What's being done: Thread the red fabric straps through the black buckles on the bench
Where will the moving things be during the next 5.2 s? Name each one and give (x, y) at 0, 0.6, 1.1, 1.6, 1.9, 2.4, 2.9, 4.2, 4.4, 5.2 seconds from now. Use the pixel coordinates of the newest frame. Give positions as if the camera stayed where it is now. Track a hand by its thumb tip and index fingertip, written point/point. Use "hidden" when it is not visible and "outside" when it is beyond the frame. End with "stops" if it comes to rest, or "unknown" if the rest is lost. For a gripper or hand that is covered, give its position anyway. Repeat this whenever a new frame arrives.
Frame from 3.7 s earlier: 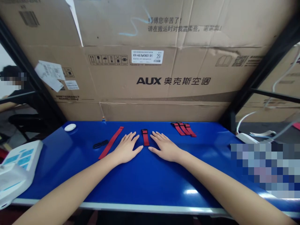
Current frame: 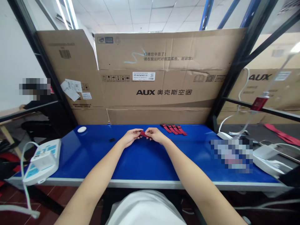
black plastic buckle: (112, 139) (112, 139) (112, 139) (116, 141) (118, 142) (139, 137) (141, 136) (141, 135) (140, 134) (142, 136)
left hand: (142, 133)/(143, 130) (143, 136)/(144, 131) (133, 135)/(133, 132) (120, 137)/(120, 136) (123, 141)/(119, 139) (140, 136)/(139, 134) (142, 136)/(141, 134) (141, 135)/(141, 131) (142, 136)/(142, 132) (144, 135)/(144, 134)

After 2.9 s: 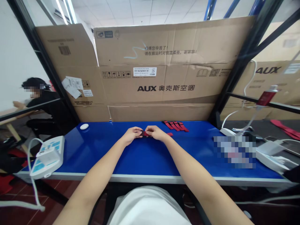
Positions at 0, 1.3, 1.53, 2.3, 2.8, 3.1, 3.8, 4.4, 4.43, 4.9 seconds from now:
red fabric strap: (146, 134) (145, 131) (144, 131) (144, 133) (148, 132) (142, 130) stops
black plastic buckle: (142, 133) (143, 131) (142, 131) (143, 132) (144, 133) (134, 130) (142, 128) stops
left hand: (143, 132)/(142, 130) (142, 131)/(142, 128) (143, 132)/(143, 128) (146, 132)/(146, 130) (143, 131)/(144, 128) (135, 127)/(132, 129) (143, 126)/(142, 126) stops
right hand: (147, 132)/(146, 133) (146, 130)/(146, 130) (145, 130)/(143, 127) (145, 132)/(147, 132) (152, 133)/(151, 130) (152, 129)/(152, 127) (144, 129)/(145, 131) stops

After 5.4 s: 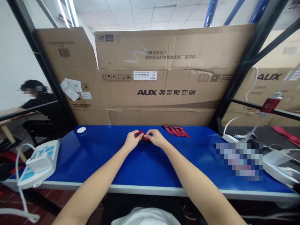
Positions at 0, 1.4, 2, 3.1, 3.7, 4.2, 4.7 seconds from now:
red fabric strap: (143, 136) (142, 137) (142, 137) (142, 137) (144, 144) (148, 144) (146, 144)
black plastic buckle: hidden (141, 133) (142, 133) (142, 133) (143, 138) (144, 144) hidden
left hand: (144, 134)/(143, 135) (144, 142)/(146, 142) (142, 144)/(138, 135) (142, 144)/(141, 136) (147, 147)/(146, 142) (150, 150)/(150, 142) (151, 149)/(148, 144)
right hand: (144, 135)/(146, 138) (150, 139)/(149, 137) (144, 144)/(147, 134) (145, 144)/(147, 136) (148, 146)/(146, 142) (153, 146)/(154, 143) (148, 142)/(151, 143)

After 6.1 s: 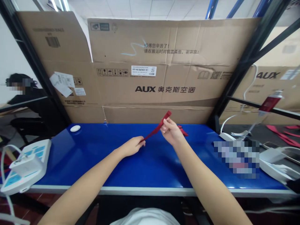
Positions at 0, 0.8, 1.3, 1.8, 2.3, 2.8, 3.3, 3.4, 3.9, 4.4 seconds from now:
red fabric strap: (157, 129) (126, 143) (121, 147) (123, 141) stops
red fabric strap: hidden (166, 127) (152, 135) (147, 139) (146, 145) (147, 143) (148, 136) (149, 135) (147, 149) (130, 145)
left hand: (145, 142)/(144, 146) (129, 135)/(127, 137) (127, 132)/(125, 129) (147, 143)/(146, 136) (148, 148)/(147, 142) (148, 145)/(147, 139) (149, 143)/(149, 138) (149, 141)/(149, 142) (146, 137)/(143, 143) (131, 135)/(129, 132)
right hand: (165, 120)/(167, 121) (163, 135)/(163, 131) (159, 134)/(153, 129) (152, 137)/(148, 134) (147, 144)/(148, 141) (147, 138)/(149, 140) (148, 134)/(148, 135) (150, 132)/(150, 132) (146, 131)/(148, 132) (163, 135)/(167, 130)

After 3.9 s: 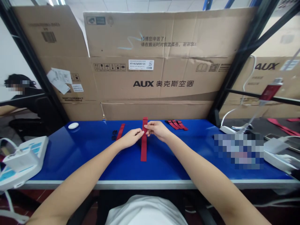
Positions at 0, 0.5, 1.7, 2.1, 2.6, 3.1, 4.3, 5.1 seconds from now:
red fabric strap: (144, 139) (128, 139) (125, 131) stops
red fabric strap: (172, 125) (171, 124) (146, 136) (146, 134) (146, 123) (143, 138) (130, 124) (132, 129)
red fabric strap: (178, 125) (178, 125) (178, 125) (178, 125) (178, 125) (178, 125) (155, 132) (143, 136)
left hand: (144, 131)/(142, 138) (129, 131)/(127, 128) (147, 141)/(147, 136) (147, 139)/(146, 135) (148, 136)/(148, 136) (144, 131)/(141, 134) (139, 131)/(142, 130) (148, 141)/(147, 135)
right hand: (144, 125)/(146, 127) (162, 131)/(166, 126) (146, 136)/(148, 135) (146, 133)/(149, 135) (150, 123)/(151, 123) (143, 127)/(146, 128) (165, 129)/(158, 124) (147, 138)/(148, 135)

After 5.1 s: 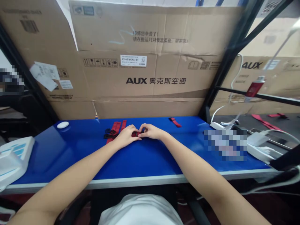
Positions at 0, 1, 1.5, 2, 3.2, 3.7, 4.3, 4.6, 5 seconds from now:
red fabric strap: (136, 134) (137, 128) (154, 120) (132, 126) (122, 125) stops
red fabric strap: (175, 122) (175, 122) (175, 122) (175, 122) (141, 133) (137, 134) (139, 134) (140, 133) (141, 123)
left hand: (142, 139)/(141, 133) (141, 137)/(141, 131) (139, 136)/(138, 140) (133, 132)/(133, 130) (122, 126)/(124, 129) (140, 138)/(139, 133) (140, 138)/(140, 133) (140, 137)/(140, 133) (144, 136)/(144, 132)
right hand: (141, 136)/(141, 133) (143, 127)/(145, 128) (155, 110)/(157, 111) (144, 125)/(144, 121) (152, 130)/(142, 126) (141, 138)/(141, 133) (141, 132)/(144, 133) (142, 129)/(145, 130) (143, 125)/(144, 125)

